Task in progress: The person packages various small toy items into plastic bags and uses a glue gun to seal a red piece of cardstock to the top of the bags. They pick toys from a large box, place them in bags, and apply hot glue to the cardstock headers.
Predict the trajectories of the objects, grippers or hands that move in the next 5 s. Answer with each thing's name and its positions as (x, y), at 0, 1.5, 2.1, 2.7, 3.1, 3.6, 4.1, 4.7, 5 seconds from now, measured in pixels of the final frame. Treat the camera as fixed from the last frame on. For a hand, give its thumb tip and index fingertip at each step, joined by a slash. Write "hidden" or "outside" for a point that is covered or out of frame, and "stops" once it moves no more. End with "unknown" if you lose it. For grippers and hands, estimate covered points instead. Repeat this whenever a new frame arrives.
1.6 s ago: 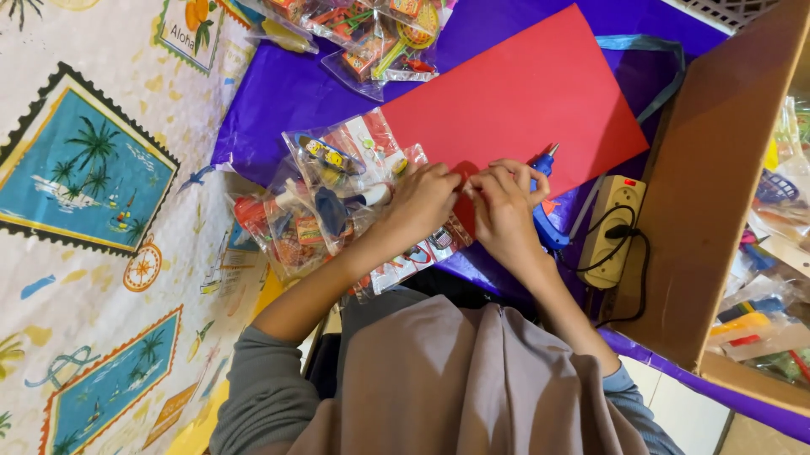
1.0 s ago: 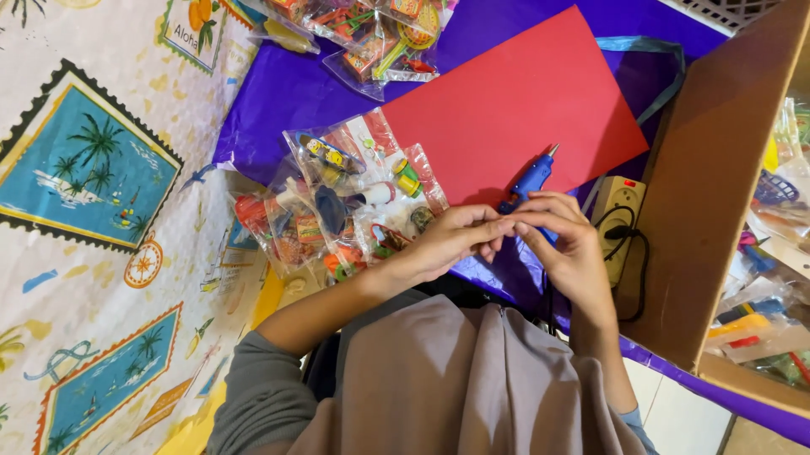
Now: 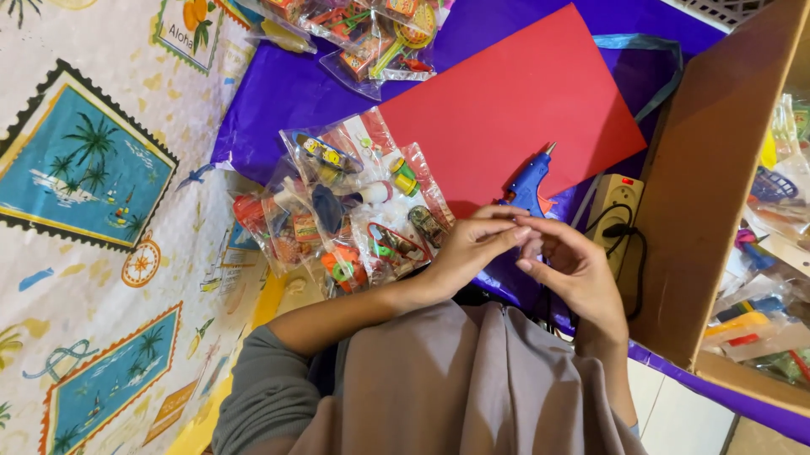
left hand: (524, 232)/(531, 232) (446, 256)/(437, 234) (387, 217)/(376, 193) (420, 216)/(414, 190) (417, 198)/(415, 187) (428, 201)/(424, 194) (436, 204)/(430, 198) (491, 227)/(506, 199) (632, 256)/(684, 238)
right hand: (517, 267)/(523, 218) (434, 257)/(423, 219) (415, 261)/(404, 230) (429, 260)/(427, 221) (446, 245)/(437, 216) (464, 256)/(448, 216) (480, 265)/(468, 230) (611, 308)/(606, 269) (674, 306)/(659, 282)

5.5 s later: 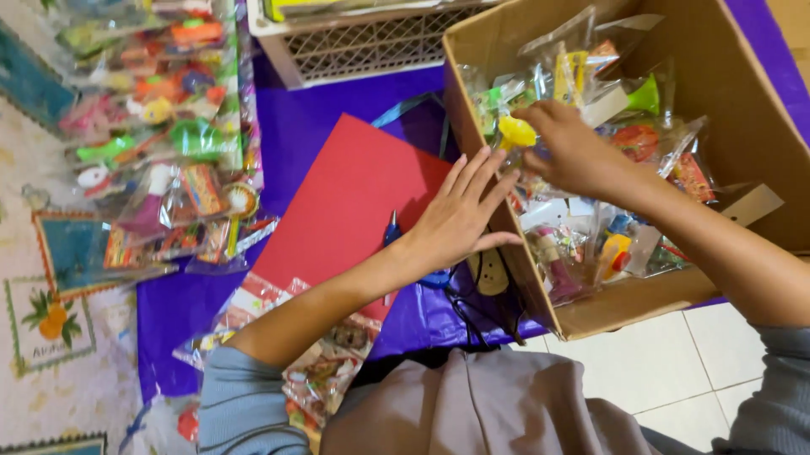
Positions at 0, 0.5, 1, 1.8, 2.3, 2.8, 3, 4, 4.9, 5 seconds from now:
blue hot glue gun: (394, 236) (394, 236) (394, 236) (394, 236) (394, 236) (394, 236) (394, 236) (394, 236) (399, 251) (400, 253)
clear bag with green toy and white header: (496, 111) (496, 111) (523, 102) (513, 143) (542, 171) (479, 269) (453, 270) (364, 294) (303, 302) (294, 311)
left hand: (526, 243)/(519, 172) (518, 235)/(515, 175) (514, 232)/(511, 176) (518, 240)/(518, 179) (515, 218)/(490, 155) (472, 262)/(450, 191) (441, 259)/(393, 195) (354, 321)/(328, 257) (277, 358)/(261, 285) (264, 358)/(231, 283)
right hand: (527, 157)/(512, 114) (513, 169)/(518, 153) (482, 143)/(483, 110) (540, 183)/(534, 171) (577, 202)/(568, 190) (537, 304)/(518, 275) (523, 288)/(484, 238) (383, 277)/(386, 265) (350, 287)/(351, 268) (340, 297)/(336, 282)

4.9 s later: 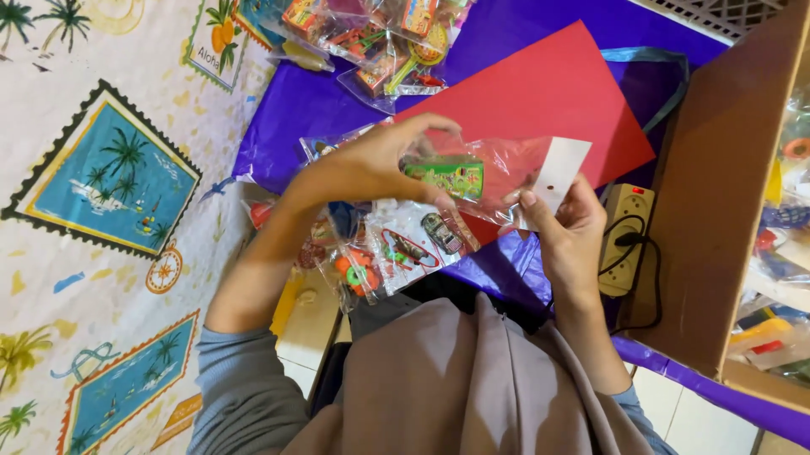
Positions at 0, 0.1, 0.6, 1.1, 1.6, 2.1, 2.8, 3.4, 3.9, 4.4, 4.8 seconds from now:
blue hot glue gun: (535, 196) (533, 199) (526, 210) (536, 200) (545, 163) (647, 171) (471, 150) (460, 149) (454, 148) stops
clear bag with green toy and white header: (471, 177) (460, 180) (432, 137) (383, 96) (379, 157) (386, 157) (373, 166) (364, 179) (358, 178) stops
left hand: (454, 209)/(460, 130) (440, 200)/(440, 107) (445, 121)/(445, 115) (379, 68)/(378, 70) (392, 123)/(395, 118) (395, 124)/(390, 126) (373, 136)/(380, 123) (386, 159)/(384, 135) (385, 158)/(389, 135) stops
right hand: (526, 194)/(540, 175) (512, 196)/(519, 179) (530, 190)/(539, 165) (535, 226)/(546, 197) (506, 177)/(505, 168) (603, 180)/(597, 178) (446, 155)/(458, 160) (434, 151)/(457, 171) (436, 153)/(453, 167) (435, 157)/(449, 163) (438, 159)/(447, 159)

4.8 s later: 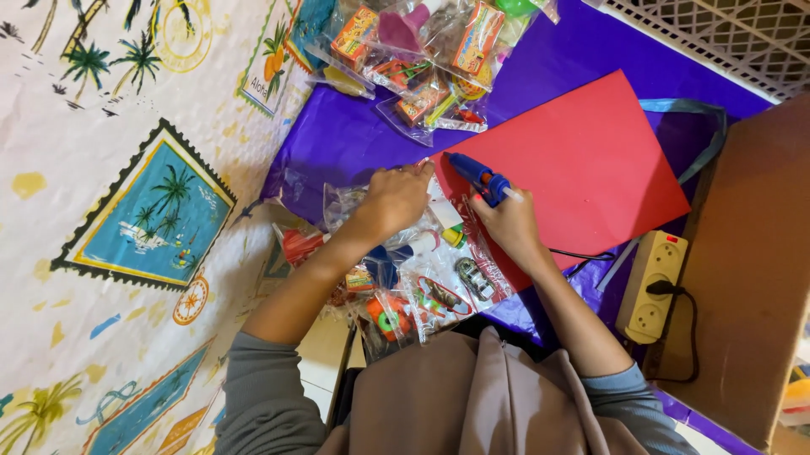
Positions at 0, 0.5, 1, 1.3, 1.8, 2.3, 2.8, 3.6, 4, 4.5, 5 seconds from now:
blue hot glue gun: (480, 178) (480, 178) (483, 181) (484, 181) (512, 177) (533, 200) (535, 201) (532, 201) stops
clear bag with green toy and white header: (390, 211) (390, 211) (392, 212) (393, 212) (392, 211) (414, 196) (405, 195) (405, 196) (403, 197) (401, 195) (398, 190)
left hand: (425, 193)/(427, 169) (425, 193)/(426, 170) (426, 193)/(428, 170) (426, 194)/(428, 169) (429, 188)/(430, 159) (440, 171)/(457, 154) (433, 173)/(450, 158) (438, 173)/(446, 157) (435, 180)/(444, 156) (467, 195)/(454, 165) (463, 196)/(451, 180)
right hand: (477, 197)/(486, 198) (478, 199)/(487, 195) (480, 198)/(488, 195) (478, 201)/(487, 192) (511, 201)/(518, 202) (508, 217)/(533, 232) (509, 217)/(533, 237) (514, 217)/(522, 233) (508, 219)/(512, 228) stops

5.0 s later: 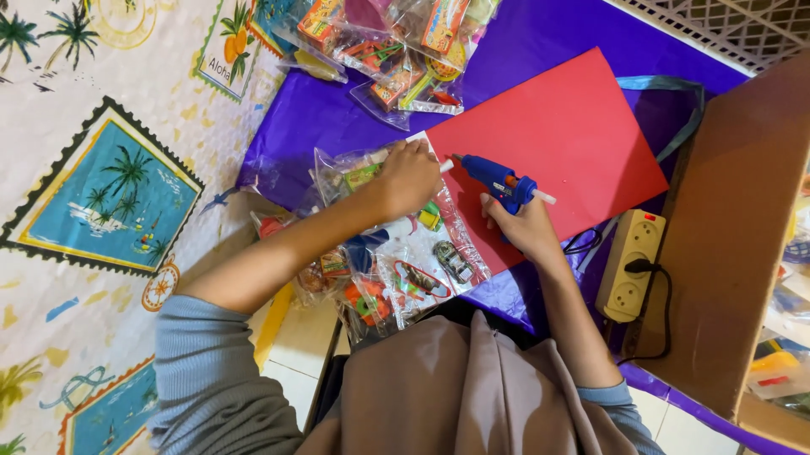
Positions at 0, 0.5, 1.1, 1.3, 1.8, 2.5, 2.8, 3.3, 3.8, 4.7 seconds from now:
blue hot glue gun: (499, 182) (469, 175) (467, 171) (467, 171) (469, 172) (497, 191) (510, 198) (501, 204) (500, 199) (464, 186)
clear bag with green toy and white header: (375, 176) (372, 169) (371, 168) (371, 168) (371, 167) (364, 171) (370, 177) (365, 175) (360, 171) (359, 170)
left hand: (439, 180)/(427, 164) (430, 137)/(421, 138) (430, 138)/(421, 144) (428, 134)/(419, 142) (430, 135)/(419, 138) (438, 179)/(425, 161) (438, 186)/(430, 147) (436, 190)/(424, 151) (433, 184)/(422, 159) (422, 156)/(420, 154)
right hand: (483, 198)/(484, 203) (465, 195)/(482, 202) (460, 190)/(471, 188) (461, 191)/(475, 192) (465, 191)/(478, 193) (488, 221)/(500, 218) (498, 223)/(509, 225) (492, 222)/(502, 224) (490, 218)/(504, 231) (455, 204)/(468, 202)

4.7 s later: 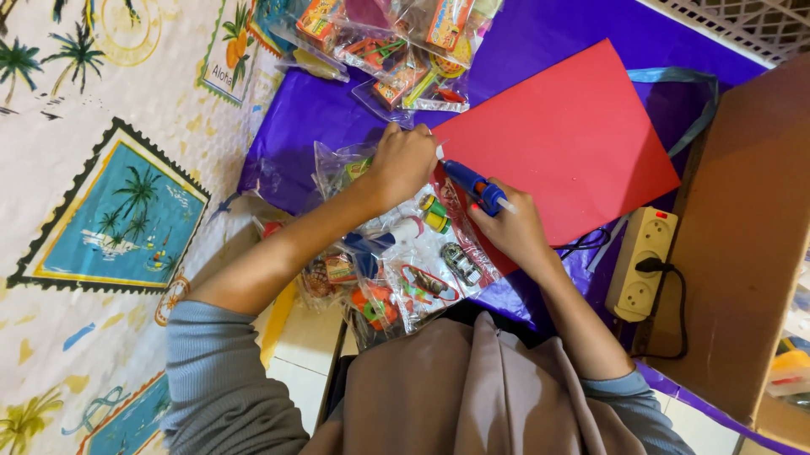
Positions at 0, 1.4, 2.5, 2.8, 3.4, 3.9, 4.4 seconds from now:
blue hot glue gun: (476, 187) (499, 207) (507, 199) stops
left hand: (430, 156)/(428, 154) (443, 174)/(436, 162) (448, 194)/(443, 163) (450, 192)/(446, 163) (445, 193)/(447, 165) stops
right hand: (467, 207)/(481, 204) (496, 235)/(506, 217) (587, 193)/(593, 171) (585, 197)/(588, 173) (586, 198)/(587, 177) (585, 198)/(586, 178) (598, 188)/(615, 184)

